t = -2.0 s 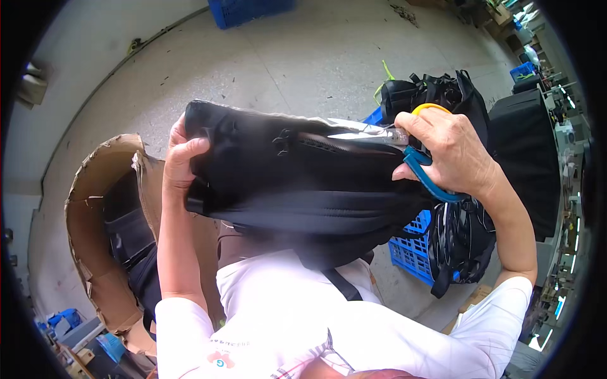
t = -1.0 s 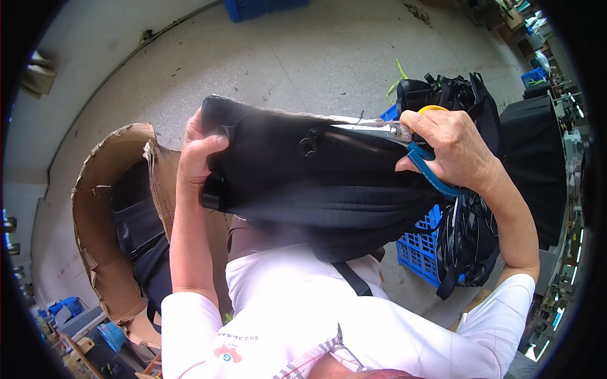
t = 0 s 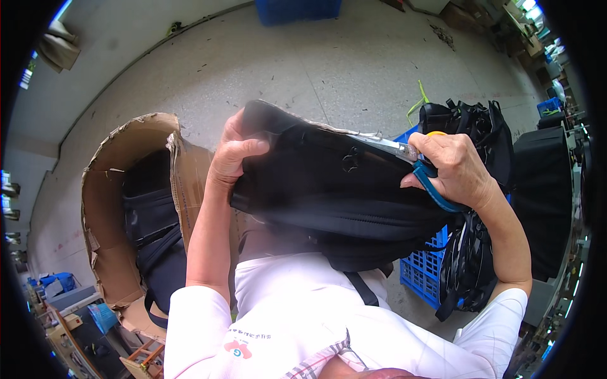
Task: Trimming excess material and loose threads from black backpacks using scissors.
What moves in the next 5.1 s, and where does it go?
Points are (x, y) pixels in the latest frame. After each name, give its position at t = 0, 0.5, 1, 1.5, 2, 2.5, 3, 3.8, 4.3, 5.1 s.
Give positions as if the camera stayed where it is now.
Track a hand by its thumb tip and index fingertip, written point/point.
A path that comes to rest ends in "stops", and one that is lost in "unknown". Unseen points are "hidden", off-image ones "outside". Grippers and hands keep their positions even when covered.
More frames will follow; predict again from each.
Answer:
scissors with blue and yellow handles: (410, 153) (401, 151) (397, 154) (388, 158) (380, 155) (373, 155) (394, 127) (339, 140) (314, 157) (440, 108)
black backpack panel: (337, 189) (344, 198) (339, 199) (310, 198) (296, 198) (290, 198) (287, 203) (258, 247) (242, 262) (76, 225)
left hand: (267, 147)/(271, 114) (276, 154)/(278, 120) (288, 162)/(286, 125) (284, 163)/(287, 131) (278, 163)/(277, 135) (285, 174)/(279, 143) (283, 172)/(277, 144) (298, 175)/(298, 150) (284, 198)/(278, 177) unknown
right hand: (402, 185)/(417, 149) (394, 190)/(407, 143) (387, 192)/(402, 145) (380, 190)/(396, 155) (366, 195)/(384, 148) (360, 194)/(378, 149) (376, 172)/(390, 130) (328, 184)/(350, 134) (316, 223)/(329, 154) (422, 94)/(418, 72)

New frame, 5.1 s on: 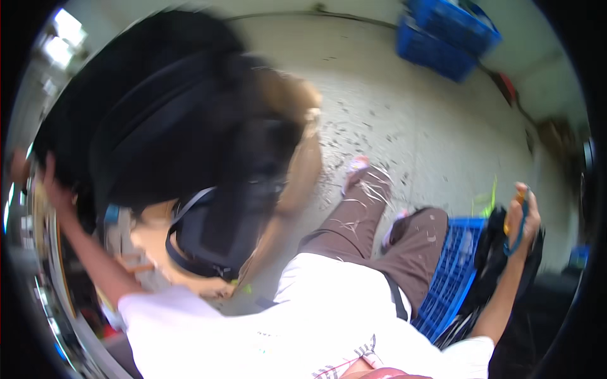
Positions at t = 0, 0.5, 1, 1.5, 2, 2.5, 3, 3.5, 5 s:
scissors with blue and yellow handles: (518, 216) (482, 281) (453, 351) (475, 358) (469, 348) (477, 348) (470, 331) (462, 271) (495, 263)
black backpack panel: (152, 118) (219, 136) (287, 218) stops
black backpack panel: hidden (480, 342) (480, 342) (480, 342) (480, 342) (481, 337) (500, 336) (463, 267) (381, 215)
left hand: (57, 164)/(51, 152) (190, 92)/(179, 80) (415, 263)/(430, 243) (398, 178)/(399, 164) (360, 195)/(368, 188) (363, 202)/(370, 196) (406, 226)/(406, 221) (490, 244)/(489, 235) (345, 85)/(345, 57)
right hand: (514, 202)/(517, 185) (471, 280)/(481, 278) (447, 344)/(449, 349) (470, 360)/(480, 360) (469, 352)/(473, 349) (472, 349)/(485, 352) (466, 329)/(476, 328) (452, 266)/(484, 257) (472, 274)/(500, 245)

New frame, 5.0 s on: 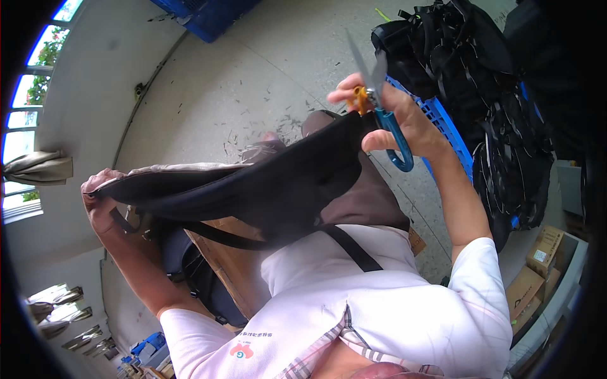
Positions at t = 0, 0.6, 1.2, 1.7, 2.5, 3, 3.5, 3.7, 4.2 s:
scissors with blue and yellow handles: (375, 100) (373, 192) (363, 154) (358, 155) (356, 116) (310, 120) (310, 128) (299, 126) (284, 135)
black backpack panel: (256, 194) (233, 182) (239, 202) (239, 202) (242, 176) (246, 173) (249, 176) (248, 178) (246, 181)
left hand: (117, 197)/(101, 189) (108, 193)/(100, 187) (107, 207)/(101, 203) (108, 207)/(103, 207) (113, 182)/(110, 168) (112, 182)/(105, 169) (118, 188)/(112, 178) (118, 192)/(114, 181) (121, 196)/(117, 185)
right hand: (357, 152)/(353, 78) (357, 218)/(357, 170) (368, 204)/(350, 146) (363, 200)/(343, 146) (353, 171)/(342, 104) (321, 170)/(304, 114) (317, 166)/(309, 123) (309, 167)/(301, 120) (296, 175)/(288, 131)

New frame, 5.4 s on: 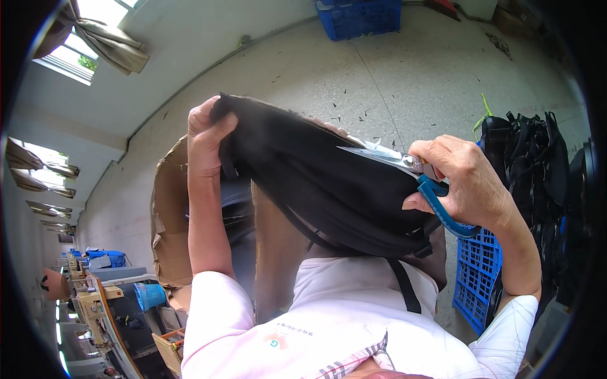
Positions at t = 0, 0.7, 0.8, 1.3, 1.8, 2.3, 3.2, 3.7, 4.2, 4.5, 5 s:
scissors with blue and yellow handles: (414, 164) (408, 161) (408, 159) (407, 160) (406, 150) (404, 146) (407, 148) (409, 148) (433, 138) (428, 197) (437, 160)
black backpack panel: (327, 180) (324, 178) (323, 178) (324, 176) (330, 174) (336, 174) (341, 179) (344, 176) (354, 157) (336, 153) (363, 171)
left hand: (236, 117)/(233, 99) (238, 117)/(242, 104) (238, 117)/(242, 104) (241, 117)/(245, 104) (249, 116)/(252, 103) (257, 123)/(256, 105) (268, 132)/(257, 98) (269, 130)/(262, 97) (289, 104)/(289, 89) (305, 69)/(301, 67) (343, 109)/(339, 94)
right hand: (401, 211)/(416, 155) (394, 203)/(413, 158) (393, 205)/(414, 155) (393, 198)/(416, 157) (400, 186)/(415, 149) (391, 186)/(411, 146) (394, 194)/(412, 147) (394, 186)/(412, 140) (411, 160)/(418, 130) (392, 217)/(414, 183) (411, 203)/(438, 152)

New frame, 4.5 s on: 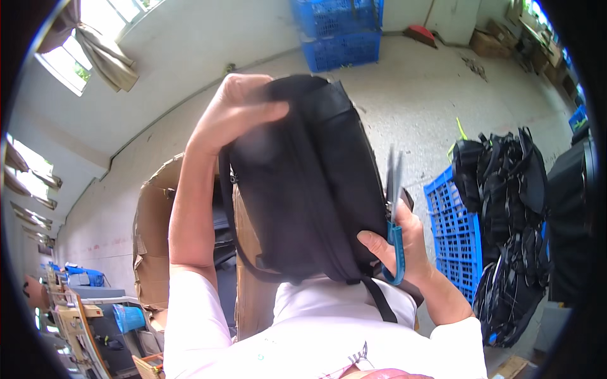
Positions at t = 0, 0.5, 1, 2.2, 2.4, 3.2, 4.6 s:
scissors with blue and yellow handles: (393, 216) (401, 183) (402, 179) (412, 160) (417, 170) (456, 174) (464, 165)
black backpack panel: (308, 180) (333, 197) (332, 195) (339, 201) (340, 205) (344, 163) (346, 206)
left hand: (283, 106)/(280, 104) (315, 142)/(312, 128) (313, 143)/(311, 130) (339, 152)/(335, 138) (345, 153)/(336, 140) (292, 140)/(293, 123) (353, 182)/(360, 163)
right hand: (360, 236)/(379, 204) (376, 222)/(402, 176) (382, 204)/(403, 183) (395, 186)/(412, 150) (402, 188)/(414, 159) (432, 188)/(435, 169) (457, 197)/(462, 158)

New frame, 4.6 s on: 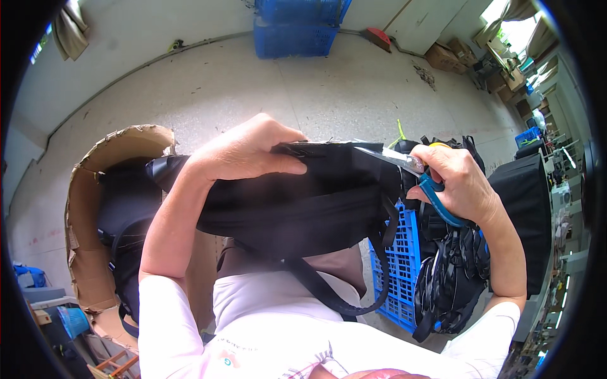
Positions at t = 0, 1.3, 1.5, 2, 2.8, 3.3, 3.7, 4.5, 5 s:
scissors with blue and yellow handles: (417, 166) (424, 154) (393, 147) (401, 150) (382, 186) (367, 178) (362, 177) (348, 169) (338, 165)
black backpack panel: (289, 199) (292, 207) (294, 209) (290, 203) (284, 196) (274, 200) (271, 201) (273, 199) (275, 198)
left hand: (298, 174)/(307, 154) (317, 179)/(314, 164) (320, 189)/(325, 161) (187, 176)/(189, 152) (213, 112)/(219, 102) (193, 126)/(199, 111) (198, 132)/(209, 120) (197, 137)/(220, 129) (198, 139)/(223, 130)
right hand: (408, 196)/(416, 159) (409, 188)/(412, 139) (379, 183)/(376, 136) (384, 173)/(379, 150) (369, 217)/(379, 181) (359, 205)/(366, 175) (354, 198)/(362, 173) (340, 189)/(349, 166) (332, 186)/(340, 161)

